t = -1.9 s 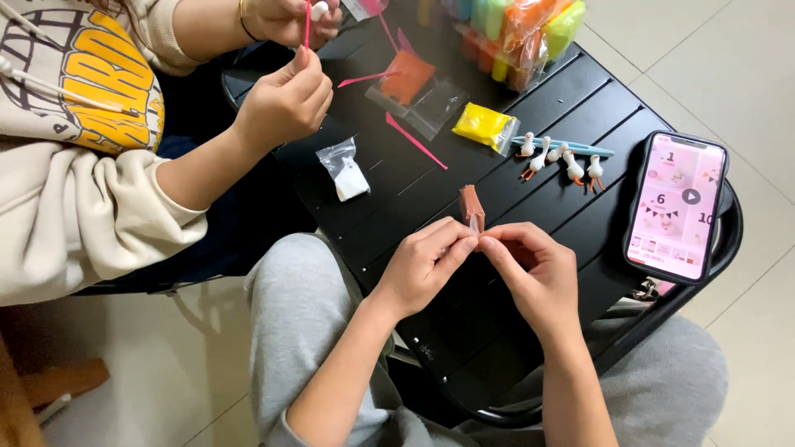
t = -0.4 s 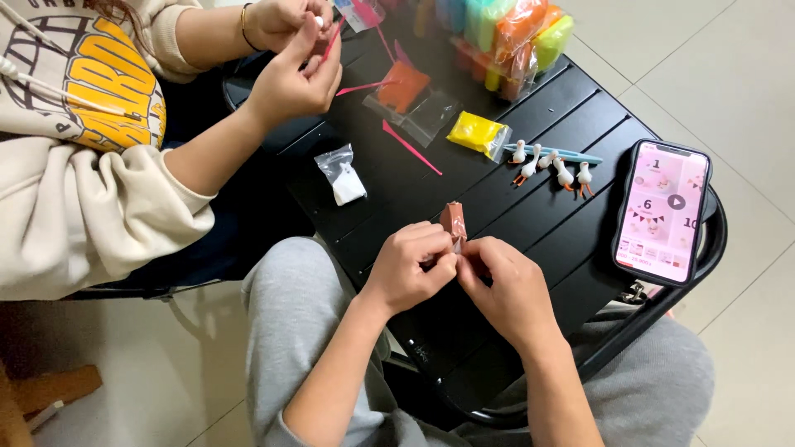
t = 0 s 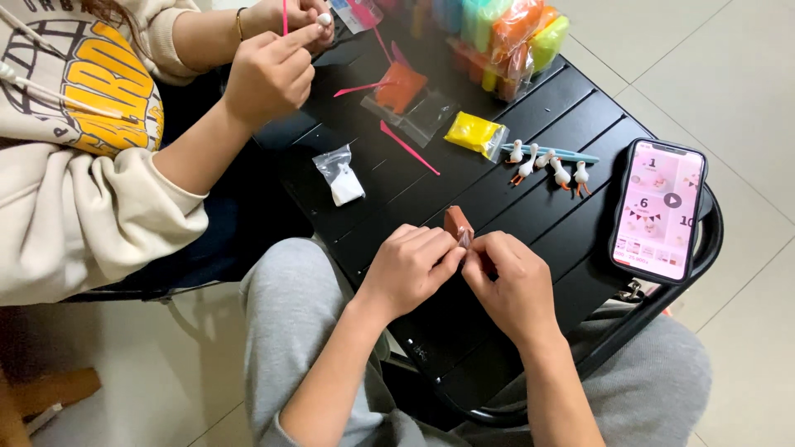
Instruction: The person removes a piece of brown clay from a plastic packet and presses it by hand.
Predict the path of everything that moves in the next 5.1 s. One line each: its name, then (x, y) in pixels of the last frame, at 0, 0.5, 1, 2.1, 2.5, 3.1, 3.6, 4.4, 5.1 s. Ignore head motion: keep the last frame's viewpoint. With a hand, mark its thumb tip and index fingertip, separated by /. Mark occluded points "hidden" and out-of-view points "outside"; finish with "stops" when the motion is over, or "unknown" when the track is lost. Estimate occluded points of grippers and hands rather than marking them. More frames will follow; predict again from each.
brown clay piece: (456, 222) (451, 224) (448, 222) (458, 219) (460, 224) (446, 257) (442, 249) (451, 242) (451, 231)
small clear plastic packet: (458, 227) (454, 229) (450, 227) (459, 225) (465, 235) (457, 257) (450, 251) (459, 246) (461, 230)
small white clay lump: hidden hidden (423, 260) (433, 261) (434, 264) (423, 259) (413, 255) (409, 247) (404, 241)
left hand: (462, 248)/(447, 262) (454, 248)/(436, 270) (453, 244)/(440, 267) (458, 248)/(442, 267) (460, 249)/(444, 269) (473, 270)/(467, 234) (469, 270)/(460, 227) (475, 272)/(468, 216) (456, 235)/(454, 228)
right hand: (469, 250)/(471, 255) (469, 249)/(471, 260) (461, 253)/(461, 257) (468, 255)/(472, 267) (487, 250)/(490, 262) (477, 255)/(478, 271) (460, 272)/(455, 240) (451, 262)/(467, 244) (475, 248)/(475, 230)

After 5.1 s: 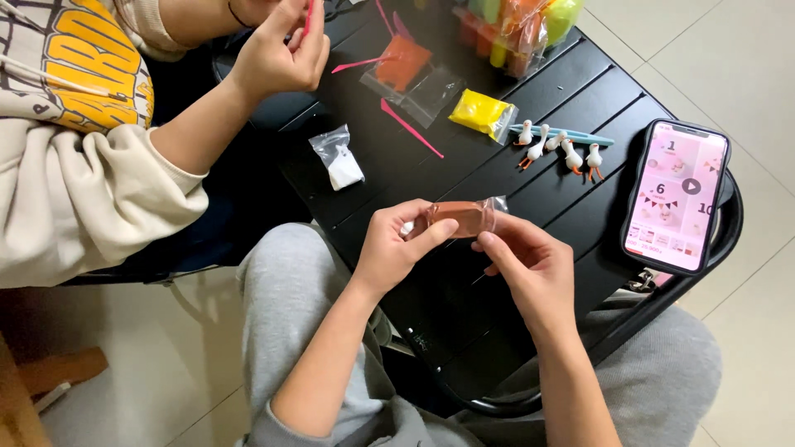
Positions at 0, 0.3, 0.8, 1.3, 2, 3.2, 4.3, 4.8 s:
brown clay piece: (456, 219) (464, 229) (465, 226) (462, 225) (447, 226) (444, 247) (455, 229) (454, 227)
small clear plastic packet: (466, 217) (475, 230) (475, 226) (478, 230) (463, 228) (456, 248) (464, 229) (464, 228)
left hand: (460, 224)/(458, 216) (468, 234)/(465, 233) (467, 233)/(461, 235) (468, 244)/(469, 204) (473, 256)/(459, 196) (479, 275)/(474, 235) (456, 219)/(475, 220) (438, 205)/(464, 216)
right hand: (480, 237)/(481, 217) (471, 244)/(483, 236) (473, 237)/(490, 237) (477, 239)/(498, 228) (510, 253)/(485, 223) (475, 251)/(472, 252) (475, 236)/(477, 223) (473, 236)/(483, 226)

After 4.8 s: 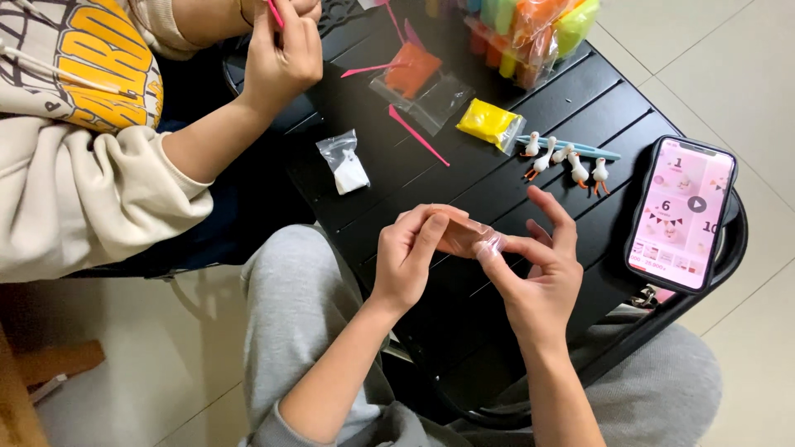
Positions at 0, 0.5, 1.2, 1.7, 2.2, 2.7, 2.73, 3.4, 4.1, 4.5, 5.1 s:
brown clay piece: (460, 237) (459, 239) (458, 240) (457, 238) (464, 238) (529, 193) (531, 193) (474, 235) (468, 238) (466, 235) (458, 240)
small clear plastic packet: (470, 238) (467, 239) (466, 240) (467, 239) (471, 236) (537, 200) (539, 200) (486, 235) (479, 239) (477, 236) (469, 241)
small white clay lump: hidden hidden hidden hidden (410, 237) (465, 200) (468, 199) hidden hidden hidden (466, 218)
left hand: (445, 215)/(470, 226) (443, 219)/(464, 225) (446, 217)/(466, 227) (437, 211)/(462, 228) (455, 219)/(468, 217) (450, 205)/(471, 172) (453, 205)/(474, 174) (478, 233)/(487, 215) (459, 230)/(472, 214) (455, 224)/(471, 210) (459, 237)/(466, 222)
right hand: (478, 246)/(488, 236) (481, 249)/(487, 229) (475, 250)/(482, 236) (480, 248)/(486, 236) (488, 244)/(493, 229) (556, 216)/(554, 209) (555, 216)/(553, 209) (500, 245)/(503, 230) (494, 247)/(498, 234) (494, 244)/(498, 231) (484, 250)/(484, 230)

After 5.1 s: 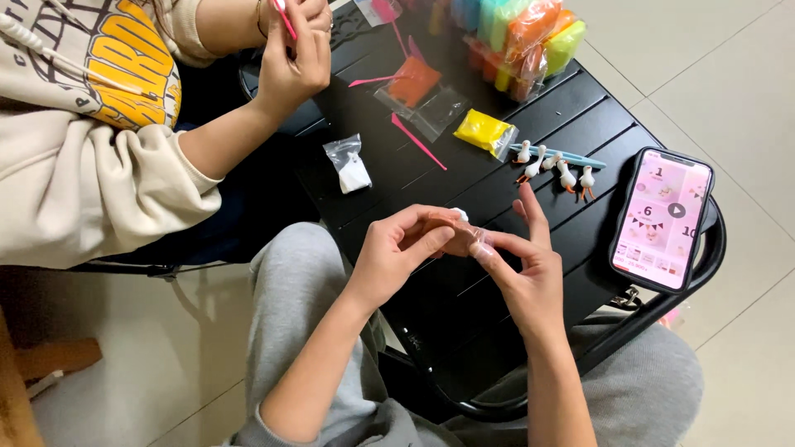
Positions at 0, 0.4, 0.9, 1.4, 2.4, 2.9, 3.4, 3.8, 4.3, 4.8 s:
brown clay piece: (452, 236) (456, 237) (469, 236) (469, 233) (462, 237) (470, 233) (475, 231) (479, 228) (483, 227) (463, 222)
small clear plastic packet: (462, 237) (464, 237) (479, 237) (480, 235) (472, 237) (482, 235) (485, 232) (488, 229) (490, 228) (473, 222)
left hand: (453, 232)/(460, 219) (463, 230)/(469, 215) (457, 219)/(467, 209) (453, 213)/(465, 205) (454, 219)/(460, 209) (455, 215)/(465, 205) (457, 214)/(466, 203) (456, 213)/(465, 202) (458, 214)/(467, 202) (475, 246)/(464, 165)
right hand: (476, 246)/(477, 228) (474, 244)/(481, 234) (490, 243)/(498, 232) (494, 244)/(501, 233) (486, 245)/(490, 235) (499, 244)/(504, 235) (505, 243)/(510, 233) (513, 239)/(516, 231) (522, 236)/(527, 226) (506, 236)/(518, 222)

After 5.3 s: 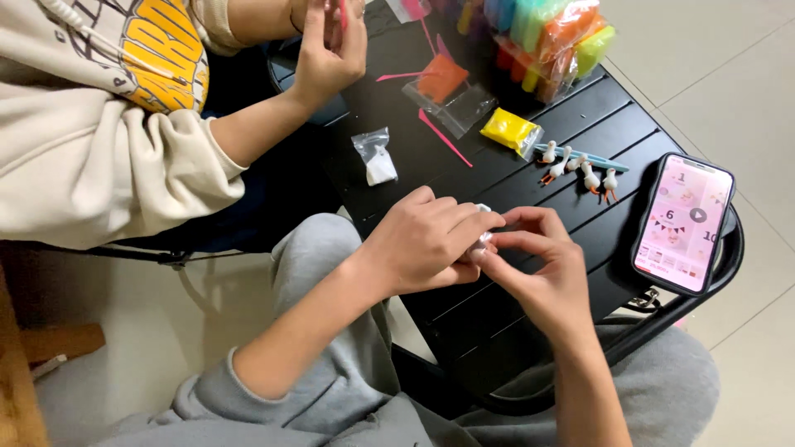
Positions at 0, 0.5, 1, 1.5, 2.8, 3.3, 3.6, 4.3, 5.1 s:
brown clay piece: (475, 251) (513, 212) (507, 175) (489, 193) (529, 172) (531, 170) (531, 170) (529, 168) (538, 172)
small clear plastic packet: (478, 246) (468, 218) (430, 176) (459, 203) (394, 163) (410, 166) (416, 169) stops
left hand: (482, 253)/(503, 212) (485, 230)/(482, 194) (465, 193)/(448, 168) (488, 202)/(485, 183) (426, 169)/(432, 139) (437, 176)/(449, 159) (441, 178)/(453, 166) (443, 177)/(454, 167) (418, 167)/(448, 155)
right hand: (474, 255)/(484, 238) (525, 214)/(523, 214) (525, 185)/(518, 193) (518, 179)/(500, 217) (543, 184)/(521, 223) (514, 193)/(511, 241) (502, 196)/(499, 236) (526, 188)/(551, 165) (567, 167)/(533, 195)

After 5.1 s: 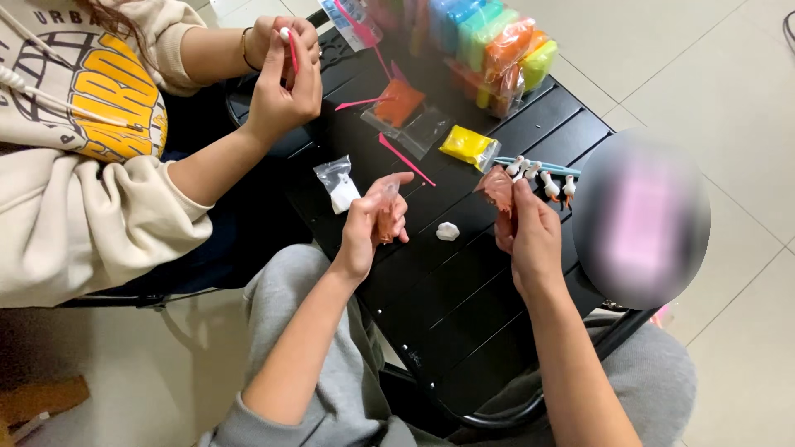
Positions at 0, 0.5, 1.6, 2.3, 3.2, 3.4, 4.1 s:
brown clay piece: (497, 189) (451, 222) (446, 212) (435, 208) (447, 214) stops
small clear plastic packet: (386, 195) (398, 199) (405, 209) (394, 205) (401, 214) stops
left hand: (380, 194)/(411, 178) (418, 221)/(421, 191) (434, 217)/(438, 203) (431, 210)/(431, 188) (434, 223)/(440, 202) (441, 224)/(445, 203) (436, 220)/(441, 213)
right hand: (525, 181)/(497, 210) (472, 213)/(474, 247) (468, 222)/(464, 220) (452, 218)/(454, 211) (457, 218)/(461, 198) stops

